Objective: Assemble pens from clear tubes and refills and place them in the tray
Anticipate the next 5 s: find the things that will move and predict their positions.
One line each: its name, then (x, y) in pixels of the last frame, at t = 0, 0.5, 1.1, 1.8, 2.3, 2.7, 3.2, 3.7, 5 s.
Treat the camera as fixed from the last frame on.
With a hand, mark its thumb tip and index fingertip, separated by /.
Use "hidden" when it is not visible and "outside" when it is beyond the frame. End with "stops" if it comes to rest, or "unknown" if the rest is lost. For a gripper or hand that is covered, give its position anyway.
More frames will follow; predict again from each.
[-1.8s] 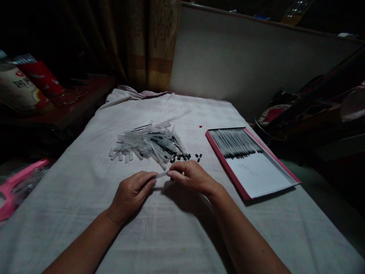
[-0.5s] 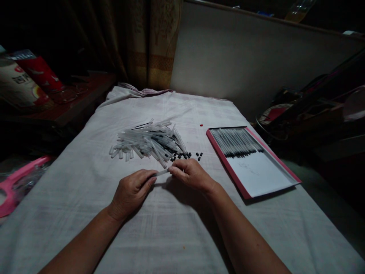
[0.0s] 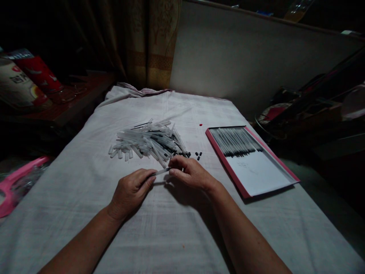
clear pen with black end: (161, 172) (162, 172) (161, 172) (158, 174) (164, 173) (169, 174) (170, 170) (169, 172) (168, 177)
clear pen cap: hidden hidden hidden hidden (125, 155) (133, 162) (145, 168) (149, 172) (153, 176)
left hand: (154, 178)/(157, 173) (154, 178)/(157, 174) (154, 178)/(157, 174) (155, 179)/(157, 173) (132, 161)/(134, 155) (137, 165)/(134, 161) (146, 171)/(146, 166) (150, 175)/(150, 171) (155, 178)/(155, 178)
right hand: (170, 171)/(168, 170) (169, 170)/(169, 173) (169, 172)/(169, 176) (162, 175)/(160, 176) (177, 176)/(175, 178) (181, 176)/(179, 173) (185, 172)/(183, 169) (184, 173)/(182, 171) (180, 180)/(177, 181)

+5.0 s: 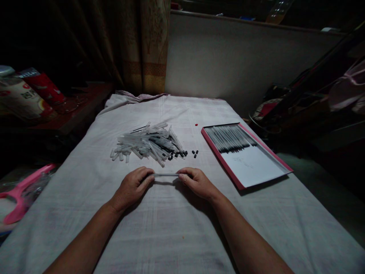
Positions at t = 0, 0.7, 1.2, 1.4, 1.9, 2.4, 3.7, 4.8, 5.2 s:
clear pen with black end: (166, 174) (165, 176) (161, 176) (181, 158) (243, 133) (242, 133) hidden hidden hidden
clear pen tube: hidden hidden hidden hidden hidden hidden (159, 169) (149, 164) (151, 164)
black ink refill: hidden hidden hidden hidden hidden hidden hidden (189, 148) (183, 156)
clear pen cap: (152, 174) (152, 175) (150, 173) (172, 152) hidden hidden hidden hidden hidden
left hand: (154, 176)/(154, 177) (154, 173)/(147, 188) (152, 170)/(148, 184) (144, 165)/(147, 175) (149, 165)/(147, 174) (150, 165)/(147, 174) (151, 173)/(153, 163) (144, 169)/(149, 163) (144, 169)/(149, 163)
right hand: (177, 176)/(175, 178) (178, 178)/(175, 180) (173, 179)/(170, 185) (190, 162)/(185, 163) (244, 136)/(243, 136) (243, 137)/(241, 136) (171, 171)/(169, 172) (210, 146)/(209, 147) (205, 151)/(204, 152)

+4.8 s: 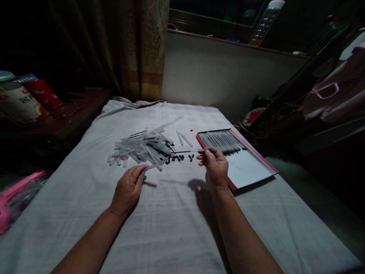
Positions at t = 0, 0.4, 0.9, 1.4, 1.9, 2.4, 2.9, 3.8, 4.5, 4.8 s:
clear pen tube: (148, 168) (150, 168) (152, 169) (160, 171) (156, 170) (157, 171) (160, 172) (164, 175) stops
black ink refill: (186, 151) (181, 159) (179, 162) (162, 171) hidden hidden hidden hidden hidden hidden
small black end plug: (191, 160) (191, 160) (191, 160) (191, 160) (192, 160) (192, 160) (175, 169) hidden hidden hidden
left hand: (143, 173)/(148, 167) (144, 173)/(148, 167) (146, 175)/(150, 168) (153, 180)/(156, 172) (150, 177)/(153, 171) (151, 177)/(153, 172) (153, 179)/(155, 174) stops
right hand: (206, 149)/(205, 150) (201, 154)/(201, 155) (199, 156)/(198, 157) (173, 172)/(167, 166) (182, 165)/(179, 155) (191, 160)/(192, 159) (176, 170)/(172, 166) (173, 172)/(171, 178) (174, 175)/(172, 171) (174, 175)/(172, 170)

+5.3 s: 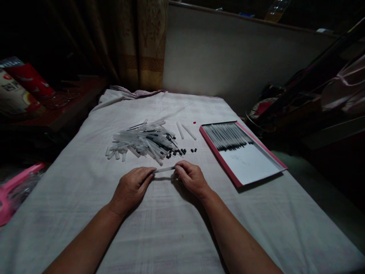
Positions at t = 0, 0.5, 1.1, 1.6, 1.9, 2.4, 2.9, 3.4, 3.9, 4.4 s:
clear pen tube: (164, 170) (163, 171) (165, 171) (156, 171) (163, 165) (164, 165) (160, 170) (161, 174) (162, 175) (159, 176)
clear pen cap: hidden hidden hidden hidden (118, 155) (133, 160) (145, 169) (148, 175) stops
left hand: (153, 176)/(156, 170) (153, 176)/(156, 171) (154, 177)/(158, 171) (146, 171)/(148, 164) (119, 162)/(128, 155) (133, 165)/(134, 163) (146, 170)/(149, 166) (151, 177)/(151, 172) stops
right hand: (175, 168)/(174, 170) (174, 170)/(172, 171) (176, 166)/(178, 177) (168, 174)/(164, 173) (174, 170)/(170, 169) (174, 170)/(170, 169) (173, 172)/(168, 173) (173, 176)/(169, 177) (171, 178)/(167, 180) (168, 179)/(165, 184)

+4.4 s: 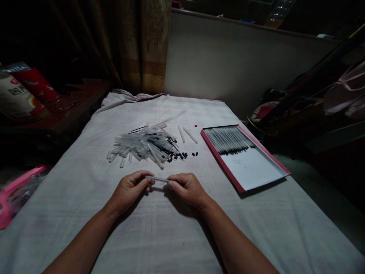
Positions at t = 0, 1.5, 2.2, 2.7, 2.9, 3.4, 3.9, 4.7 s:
clear pen tube: (160, 180) (238, 134) hidden hidden hidden hidden hidden hidden
clear pen tube: (190, 135) (190, 135) (189, 135) (160, 170) (161, 175) (153, 171) (155, 170) (160, 171)
black ink refill: hidden hidden hidden hidden hidden (172, 145) (187, 157) (171, 166)
left hand: (155, 179)/(153, 178) (150, 171)/(151, 169) (151, 173)/(152, 169) (150, 176)/(152, 164) (152, 178)/(155, 172) (150, 175)/(151, 171) (150, 174)/(151, 171) (153, 177)/(154, 172)
right hand: (169, 183)/(166, 188) (235, 135)/(233, 134) (194, 142)/(194, 141) (175, 173)/(169, 171) (173, 172)/(168, 170) (178, 152)/(176, 151) (207, 150)/(204, 151) (184, 159)/(182, 160)

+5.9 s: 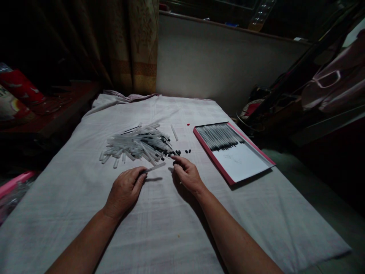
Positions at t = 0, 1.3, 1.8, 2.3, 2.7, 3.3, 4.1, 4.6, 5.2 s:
clear pen tube: (153, 168) (159, 174) (159, 173) (159, 173) (159, 173) (159, 173) (159, 173) (154, 173) (158, 166)
small black end plug: (174, 163) hidden (170, 171) (170, 170) (170, 171) (170, 170) (170, 171) hidden hidden
left hand: (145, 175)/(146, 170) (149, 179)/(150, 175) (149, 179)/(150, 174) (149, 179)/(150, 174) (149, 179)/(150, 174) (149, 179)/(150, 174) (149, 179)/(150, 175) (141, 174)/(142, 169) (120, 165)/(118, 163)
right hand: (174, 165)/(170, 159) (171, 171)/(171, 179) (170, 172)/(169, 174) (172, 173)/(170, 171) (172, 172)/(171, 173) (172, 173)/(170, 172) (172, 171)/(170, 173) (167, 176)/(163, 175) (172, 171)/(167, 168)

